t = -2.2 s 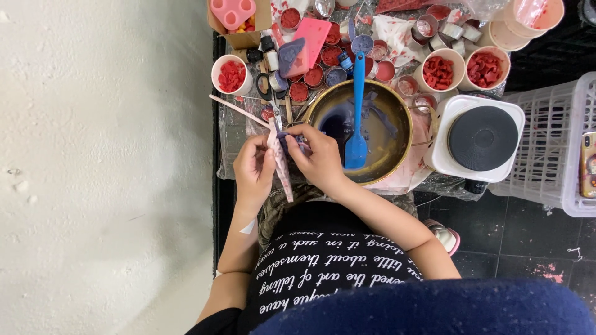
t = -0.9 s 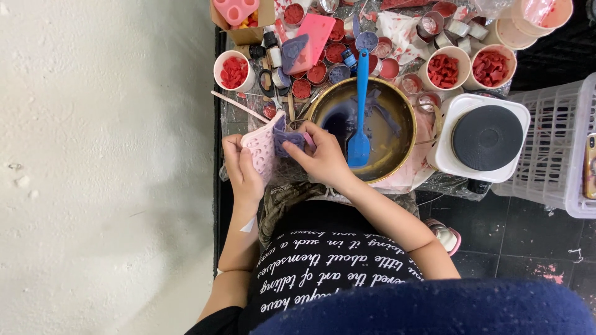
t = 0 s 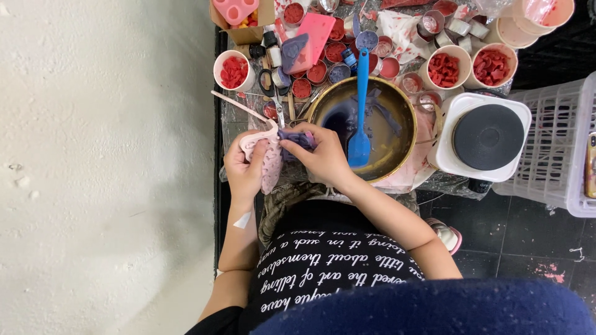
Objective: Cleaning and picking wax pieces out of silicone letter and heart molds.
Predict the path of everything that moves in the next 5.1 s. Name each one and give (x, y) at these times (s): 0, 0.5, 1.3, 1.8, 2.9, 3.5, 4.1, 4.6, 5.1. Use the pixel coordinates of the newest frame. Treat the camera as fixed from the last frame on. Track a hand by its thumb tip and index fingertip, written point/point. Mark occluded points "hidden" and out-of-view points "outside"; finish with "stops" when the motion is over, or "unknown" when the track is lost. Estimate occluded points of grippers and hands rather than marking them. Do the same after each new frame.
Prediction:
pale pink silicone letter mold: (265, 156) (264, 158) (256, 152) (252, 144) (241, 157) (252, 154) stops
large purple wax sheet: (296, 141) (289, 142) (282, 139) (292, 129) (287, 107) (295, 42) (330, 20) (330, 28) (330, 28)
pink tweezers: (310, 138) (307, 139) (308, 140) (321, 135) (335, 103) (330, 8) hidden hidden hidden
long pale pink spoon: (250, 111) (250, 111) (250, 111) (250, 111) (250, 111) (250, 111) (250, 111) (250, 111) (231, 116)
small purple wax letter X: hidden hidden hidden (261, 125) (251, 148) (259, 140) stops
left hand: (264, 141)/(261, 134) (257, 143)/(251, 132) (241, 140)/(245, 131) (226, 141)/(227, 132) (214, 143)/(222, 134) (226, 139)/(229, 133) stops
right hand: (284, 144)/(286, 134) (285, 145)/(291, 144) (286, 141)/(292, 141) (299, 134)/(305, 138) (311, 103)/(310, 99) (309, 19)/(314, 8) outside (287, 126)/(299, 109) (300, 139)/(298, 122)

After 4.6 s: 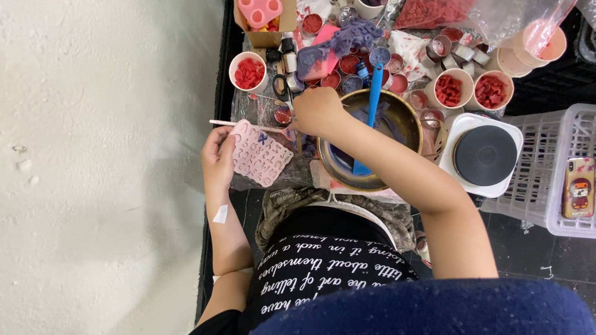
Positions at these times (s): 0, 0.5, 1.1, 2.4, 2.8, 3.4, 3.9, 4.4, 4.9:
pale pink silicone letter mold: (258, 154) (259, 155) (261, 156) (285, 145) (291, 153) (289, 146) (279, 139) (293, 126) (315, 125)
pink tweezers: hidden hidden hidden (330, 121) (332, 135) (369, 98) (371, 124) (373, 153) (363, 183)
small purple wax letter X: (263, 138) (263, 140) (267, 140) (297, 129) (308, 132) hidden hidden hidden hidden
small purple wax scrap: (307, 145) (313, 146) (332, 47) hidden hidden hidden hidden hidden hidden
left hand: (233, 137)/(235, 131) (233, 137)/(235, 132) (237, 137)/(239, 132) (279, 144)/(273, 128) (292, 150)/(286, 137) (276, 142)/(274, 125) (257, 136)/(261, 120) (268, 123)/(274, 106) (293, 118)/(308, 111)
right hand: (294, 131)/(307, 115) (304, 145)/(303, 128) (330, 65)/(336, 42) (308, 133)/(311, 117) (310, 139)/(308, 120) (347, 94)/(345, 92) (347, 43)/(358, 27) (389, 139)/(365, 143) (363, 181)/(367, 186)

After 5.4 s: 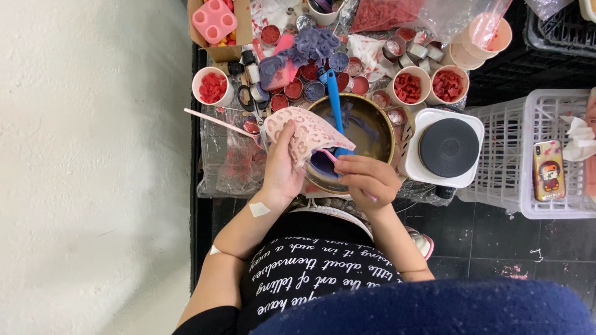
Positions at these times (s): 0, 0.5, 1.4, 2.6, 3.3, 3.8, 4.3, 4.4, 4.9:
pale pink silicone letter mold: (305, 133) (306, 133) (307, 134) (302, 135) (297, 163) (285, 149) (219, 140) (183, 143) (210, 169)
pink tweezers: (345, 169) (346, 169) (375, 146) (374, 147) (376, 137) (352, 143) (366, 130) (370, 127) (354, 128)
left hand: (289, 124)/(302, 121) (290, 125)/(301, 120) (298, 134)/(302, 116) (292, 133)/(298, 115) (291, 151)/(276, 150) (283, 165)/(273, 167) (188, 151)/(172, 145) (166, 154)/(149, 149) (191, 161)/(186, 148)
right hand: (345, 169)/(344, 174) (343, 165)/(344, 172) (367, 148)/(382, 136) (362, 148)/(378, 142) (372, 137)/(360, 128) (332, 150)/(339, 124) (350, 133)/(341, 127) (359, 128)/(347, 121) (342, 129)/(333, 127)

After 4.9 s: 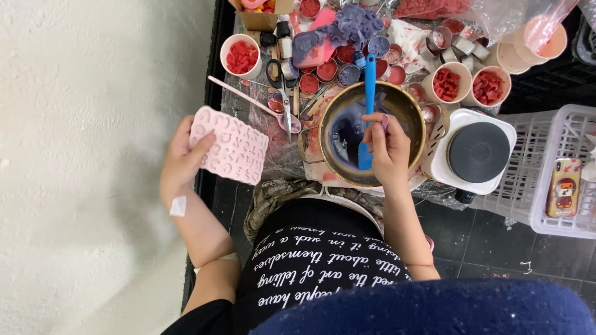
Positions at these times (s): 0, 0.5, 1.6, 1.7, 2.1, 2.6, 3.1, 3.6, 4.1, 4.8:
pink tweezers: (385, 123) (380, 122) (420, 126) (372, 142) (297, 127) (263, 129) stops
blue silicone spatula: (369, 110) (369, 110) (369, 110) (369, 110) (369, 110) (408, 129) (432, 170) (421, 181) (521, 213) (561, 236)
gold metal melting bowl: (372, 133) (372, 133) (372, 133) (372, 133) (372, 133) (372, 133) (377, 132) (381, 134) (462, 138) (531, 167)
left hand: (212, 135)/(208, 121) (225, 136)/(225, 119) (296, 127)/(295, 116) (321, 138)/(322, 122) (298, 134)/(297, 125) (305, 144)/(301, 125) (330, 159)/(319, 119) (332, 143)/(322, 125) (398, 120)/(392, 103) (454, 170)/(463, 131)
right hand: (375, 123)/(365, 119) (372, 123)/(362, 118) (405, 125)/(390, 120) (386, 128)/(374, 129) (367, 101)/(381, 82) (405, 124)/(421, 111) (433, 170)/(441, 166) (420, 185)/(429, 181) (536, 230)/(540, 224) (581, 242)/(578, 241)

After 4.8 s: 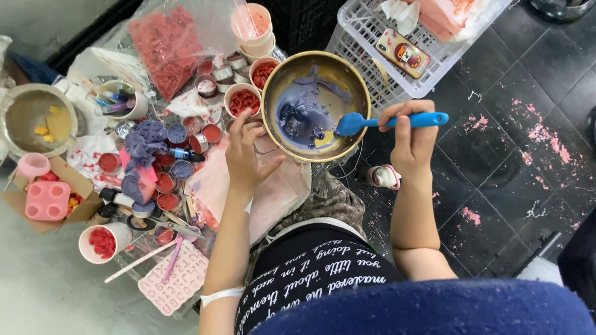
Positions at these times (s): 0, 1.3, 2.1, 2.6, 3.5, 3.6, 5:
blue silicone spatula: (389, 122) (384, 123) (390, 127) (377, 117) (353, 97) (352, 89) (399, 76)
left hand: (287, 152)/(259, 127) (291, 152)/(267, 141) (290, 154)/(266, 146) stops
right hand: (402, 114)/(403, 112) (393, 119)/(398, 117) (402, 122)/(403, 117) (389, 116)/(387, 112) (371, 95)/(365, 92) (368, 83)/(361, 82) (443, 72)/(426, 70)

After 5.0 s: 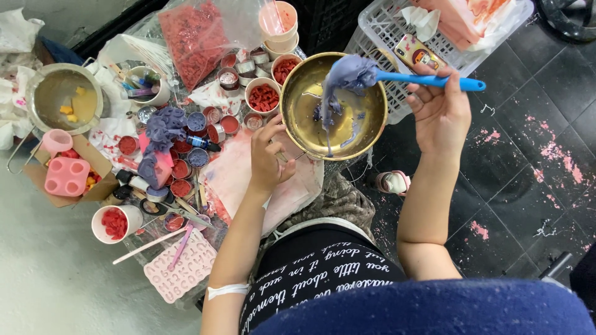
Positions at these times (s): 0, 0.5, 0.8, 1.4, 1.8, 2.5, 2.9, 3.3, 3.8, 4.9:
blue silicone spatula: (414, 79) (420, 81) (415, 99) (380, 108) (371, 106) (359, 122) (367, 115) (361, 122) (367, 121) (381, 122)
left hand: (296, 154)/(281, 145) (297, 155)/(282, 145) (297, 154)/(282, 145) (298, 155)/(284, 146) (297, 155)/(284, 145) (310, 160)/(300, 126) (307, 155)/(301, 132) (322, 153)/(317, 121) (310, 148)/(302, 128) (329, 133)/(329, 122)
right hand: (459, 76)/(442, 74) (468, 75)/(452, 71) (440, 94)/(431, 91) (404, 109)/(398, 108) (401, 113)/(398, 108) (386, 133)/(385, 128) (400, 125)/(397, 118) (390, 132)/(387, 127) (399, 129)/(396, 122) (430, 120)/(419, 116)

